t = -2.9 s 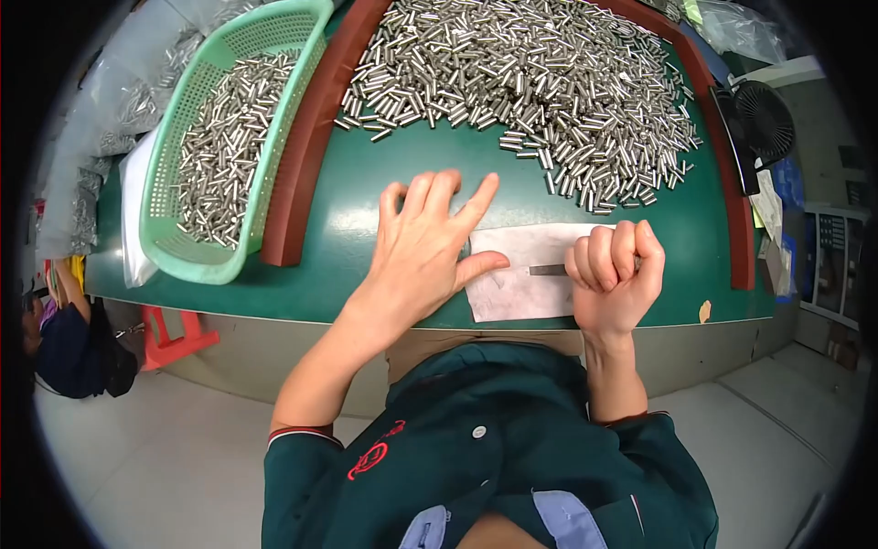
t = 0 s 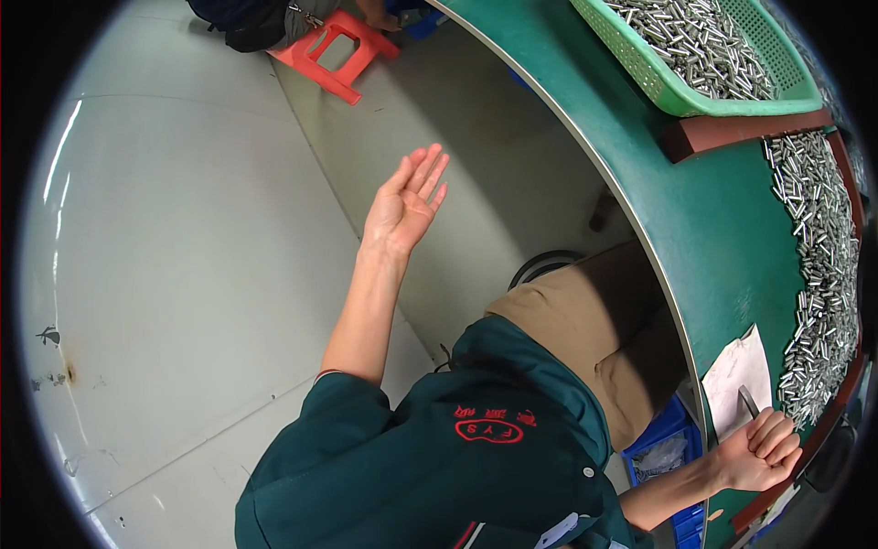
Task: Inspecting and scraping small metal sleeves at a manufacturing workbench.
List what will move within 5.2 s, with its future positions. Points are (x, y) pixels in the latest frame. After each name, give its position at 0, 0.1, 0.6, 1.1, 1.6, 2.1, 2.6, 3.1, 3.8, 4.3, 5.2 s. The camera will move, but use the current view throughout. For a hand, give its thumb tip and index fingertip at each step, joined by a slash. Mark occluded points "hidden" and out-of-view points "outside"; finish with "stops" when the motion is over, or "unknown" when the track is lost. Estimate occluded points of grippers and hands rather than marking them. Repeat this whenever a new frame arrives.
flat metal scraper: hidden (749, 402) (747, 400) (747, 400) (747, 400) (748, 400) (747, 400) (755, 417) (761, 421) (764, 425) (770, 423)
left hand: (402, 156)/(423, 150) (417, 161)/(428, 148) (452, 175)/(459, 135) (423, 144)/(451, 130) (439, 175)/(439, 136) (426, 157)/(438, 137) (417, 154)/(436, 139) (459, 153)/(453, 145) (783, 335)/(792, 344) (775, 325)/(787, 328) (736, 363)/(745, 362)

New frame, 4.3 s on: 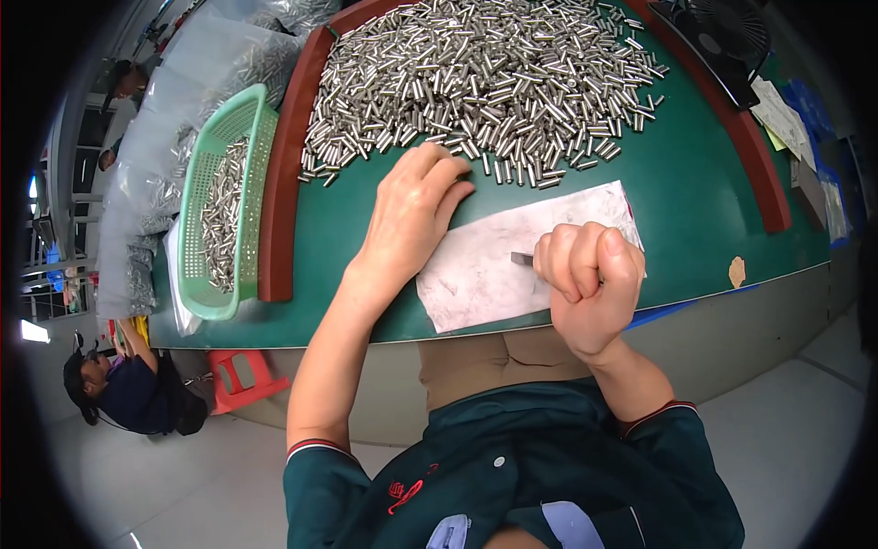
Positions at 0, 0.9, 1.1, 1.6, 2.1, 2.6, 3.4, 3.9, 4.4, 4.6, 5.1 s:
flat metal scraper: (524, 259) (518, 252) (508, 255) stops
small metal sleeve: hidden hidden hidden hidden hidden hidden hidden hidden (430, 185) (428, 186) (407, 177)
left hand: (461, 187)/(463, 171) (478, 262)/(475, 253) (477, 262)/(474, 253) (478, 261)/(474, 252) (479, 263)/(476, 254) (467, 252)/(458, 244) (447, 175)/(437, 174) (436, 194)/(429, 185) (423, 190)/(432, 185) (419, 189)/(432, 186) (398, 176)/(428, 178)
right hand: (600, 233)/(589, 292) (615, 172)/(590, 243) (594, 167)/(571, 243) unknown

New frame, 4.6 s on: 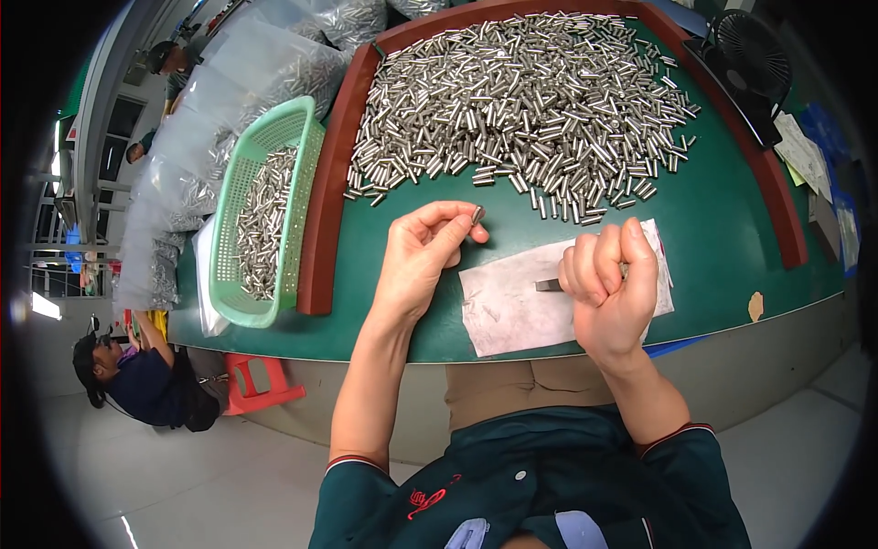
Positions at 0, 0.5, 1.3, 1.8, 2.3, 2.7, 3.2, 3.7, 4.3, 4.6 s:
small metal sleeve: (477, 215) (458, 206) hidden hidden hidden hidden hidden hidden hidden hidden
small metal sleeve: hidden hidden hidden hidden hidden (481, 170) (464, 184) (470, 187) (525, 287) (520, 285)
left hand: (469, 217)/(481, 216) (450, 204)/(478, 207) (492, 187)/(480, 187) (464, 193)/(472, 182) (460, 187)/(478, 186) (473, 171)/(470, 189) (451, 169)/(462, 181) (470, 190)/(480, 176) (522, 281)/(519, 271) (513, 291)/(506, 282)

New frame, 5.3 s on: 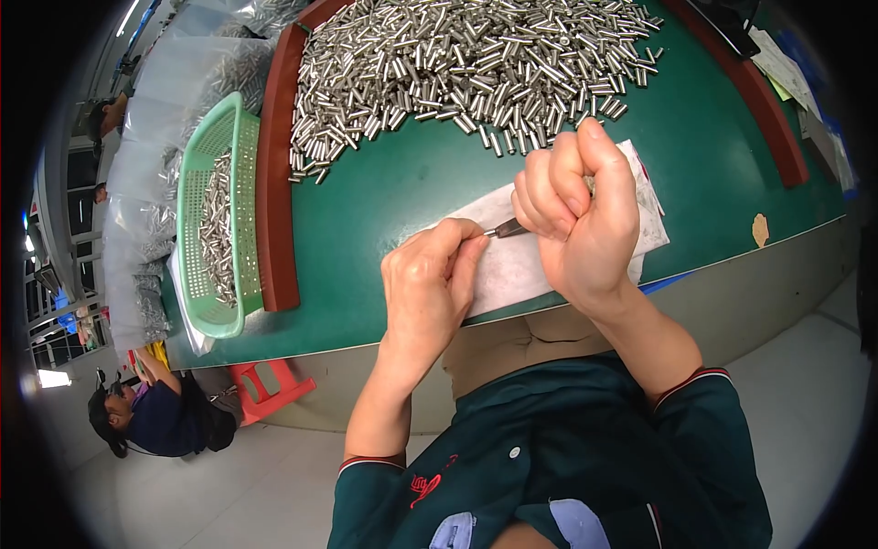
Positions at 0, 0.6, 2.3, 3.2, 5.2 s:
flat metal scraper: (512, 228) (503, 244) (503, 230) (503, 232) hidden
small metal sleeve: hidden hidden (441, 185) (406, 180) hidden
left hand: (478, 239)/(469, 240) (474, 236)/(465, 235) (430, 191)/(428, 190) (380, 162)/(414, 173) (450, 129)/(435, 124)
right hand: (593, 121)/(586, 203) (545, 148)/(546, 230) (582, 142)/(578, 225) (587, 140)/(579, 219) unknown

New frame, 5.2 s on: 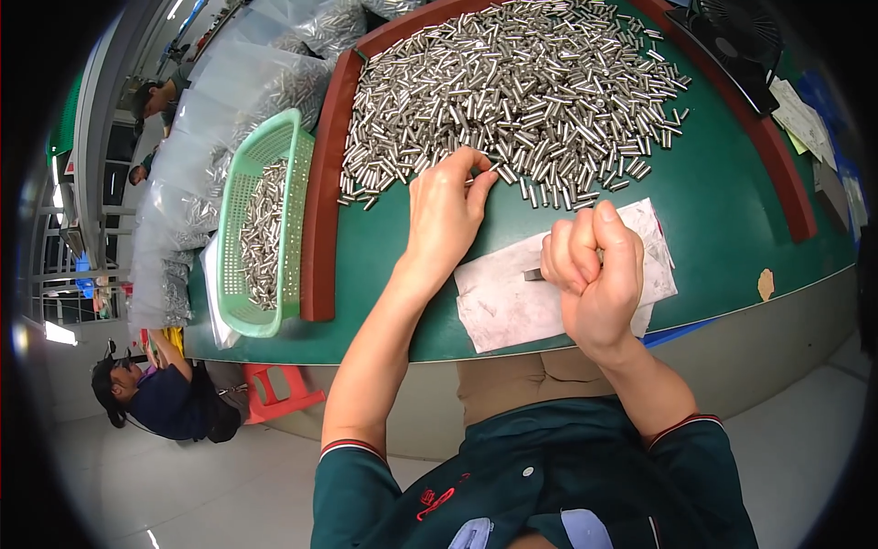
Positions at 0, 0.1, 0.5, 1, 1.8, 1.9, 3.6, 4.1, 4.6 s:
small metal sleeve: (492, 167) (491, 171) (474, 207) (475, 210) hidden hidden hidden hidden hidden
small metal sleeve: hidden hidden hidden hidden hidden hidden (477, 212) (442, 200) (435, 197)
left hand: (493, 176)/(479, 169) (487, 178)/(476, 178) (465, 207)/(475, 205) (464, 206)/(480, 205) (496, 193)/(487, 183) (495, 194)/(486, 184) (473, 216)/(462, 208) (432, 198)/(435, 204) (422, 194)/(439, 197)

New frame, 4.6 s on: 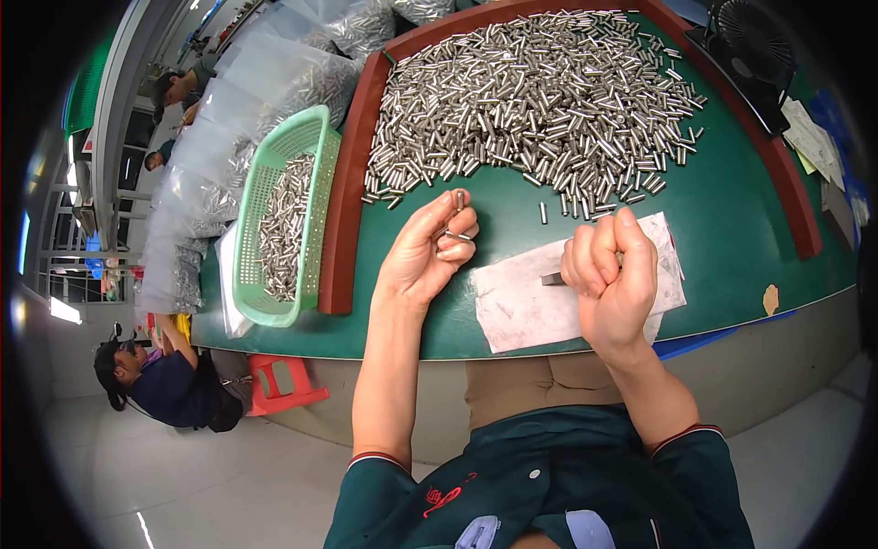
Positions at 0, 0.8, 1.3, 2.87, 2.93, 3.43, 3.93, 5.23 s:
small metal sleeve: (543, 213) (543, 213) (543, 213) (463, 200) (467, 200) (534, 278) (529, 280) (480, 259)
left hand: (447, 196)/(463, 200) (419, 186)/(419, 202) (425, 182)/(446, 192) (454, 195)/(464, 191) (459, 197)/(471, 195) (520, 276)/(512, 267) (522, 283)/(508, 285) (473, 252)/(478, 261)

